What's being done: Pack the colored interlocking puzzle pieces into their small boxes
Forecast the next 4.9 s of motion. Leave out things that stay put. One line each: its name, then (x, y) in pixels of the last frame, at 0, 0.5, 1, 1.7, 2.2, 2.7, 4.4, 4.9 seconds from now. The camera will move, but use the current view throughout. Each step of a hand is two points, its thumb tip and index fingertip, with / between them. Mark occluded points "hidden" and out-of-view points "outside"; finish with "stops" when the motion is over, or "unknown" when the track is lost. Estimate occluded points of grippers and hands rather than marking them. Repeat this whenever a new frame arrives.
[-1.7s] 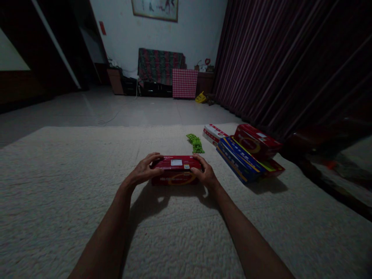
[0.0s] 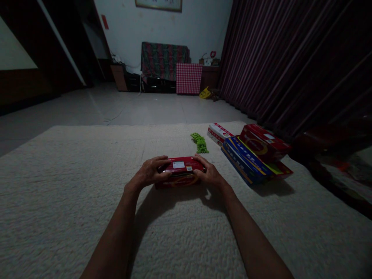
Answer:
red cardboard box: (178, 171) (178, 171) (178, 172) (177, 173) (166, 174) (168, 175) (169, 171) (171, 171)
left hand: (169, 172)/(172, 162) (170, 170)/(172, 161) (170, 166)/(173, 161) (174, 171)/(176, 164) (172, 177)/(176, 161) (171, 168)/(171, 158) (152, 153)/(146, 141) (151, 152)/(152, 145)
right hand: (194, 171)/(191, 158) (194, 169)/(192, 158) (194, 168)/(192, 158) (192, 169)/(190, 158) (179, 181)/(181, 160) (180, 180)/(184, 158) (187, 146)/(186, 149) (178, 159)/(189, 142)

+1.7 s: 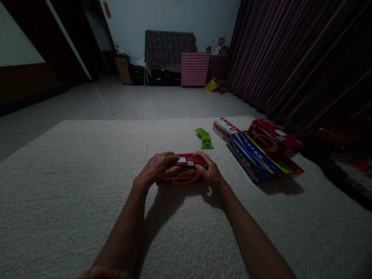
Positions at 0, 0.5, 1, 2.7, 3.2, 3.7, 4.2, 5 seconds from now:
red cardboard box: (181, 169) (170, 170) (172, 171) (173, 167) (174, 166) (173, 161) (172, 157) (172, 157)
left hand: (177, 167)/(180, 160) (175, 173)/(179, 157) (175, 165)/(175, 154) (156, 149)/(150, 136) (155, 147)/(156, 140) (160, 145)/(161, 135) (161, 140)/(162, 133) (161, 141)/(163, 133)
right hand: (196, 166)/(194, 154) (182, 177)/(185, 156) (183, 176)/(188, 154) (191, 142)/(190, 145) (182, 155)/(193, 138) (188, 146)/(190, 136) (206, 131)/(205, 131) (207, 144)/(207, 131)

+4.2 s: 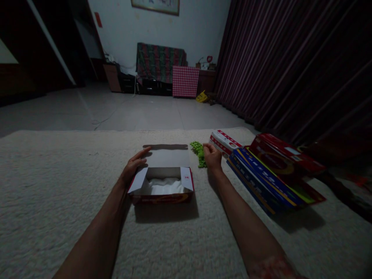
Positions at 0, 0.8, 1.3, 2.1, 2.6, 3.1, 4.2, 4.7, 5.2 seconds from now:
green puzzle piece: (202, 164) (202, 164) (202, 164) (204, 165) (202, 176) (176, 171) (174, 188) stops
right hand: (204, 147)/(202, 147) (205, 161)/(204, 145) (209, 165)/(207, 156) (207, 166)/(208, 163) (205, 181)/(202, 173) (182, 176)/(177, 166) (173, 187)/(175, 184) unknown

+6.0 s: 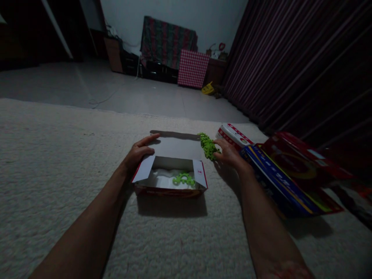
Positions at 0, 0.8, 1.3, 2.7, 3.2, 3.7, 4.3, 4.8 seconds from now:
green puzzle piece: (211, 153) (211, 152) (219, 144) (154, 180) (143, 179) (157, 180) stops
left hand: (154, 151)/(159, 136) (153, 152)/(158, 136) (153, 152)/(159, 135) (150, 151)/(155, 134) (142, 168)/(152, 138) (152, 157)/(160, 148) (152, 161)/(159, 149) (148, 161)/(155, 156)
right hand: (215, 152)/(210, 143) (217, 153)/(213, 149) (217, 143)/(212, 139) (161, 174)/(148, 173) (151, 178)/(131, 167) (168, 180)/(156, 177) (200, 170)/(198, 167) (197, 168)/(194, 153)

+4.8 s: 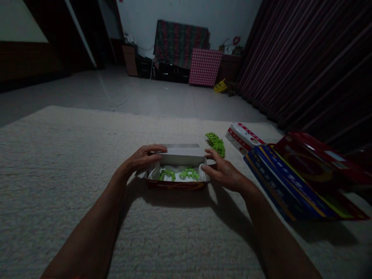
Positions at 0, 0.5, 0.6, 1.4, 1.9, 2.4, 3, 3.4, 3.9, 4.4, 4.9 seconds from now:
green puzzle piece: hidden hidden hidden (220, 150) (220, 150) (221, 149) (228, 148) (175, 169) (166, 175) stops
right hand: (204, 165)/(202, 152) (216, 156)/(210, 155) (220, 153)/(214, 153) (219, 154)/(221, 144) (224, 151)/(222, 146) (223, 155)/(221, 147) (225, 152)/(228, 142) (177, 176)/(175, 164) (170, 181)/(167, 174) (166, 181)/(159, 179) (169, 181)/(167, 181)

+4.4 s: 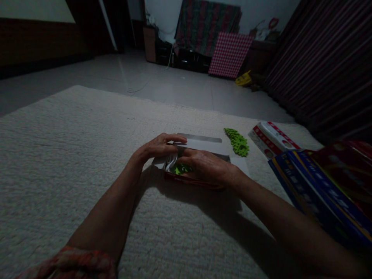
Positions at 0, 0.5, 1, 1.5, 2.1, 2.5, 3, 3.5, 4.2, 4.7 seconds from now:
green puzzle piece: hidden hidden hidden (241, 148) (242, 146) (242, 146) (250, 143) (189, 161) (182, 168) (184, 168)
right hand: (184, 174)/(177, 170) (186, 174)/(184, 174) (217, 146)/(214, 141) (249, 148)/(248, 141) (245, 148)/(245, 143) (246, 148)/(244, 143) (254, 141)/(252, 138) (197, 157)/(196, 155) (186, 163)/(189, 163) (237, 145)/(246, 140)

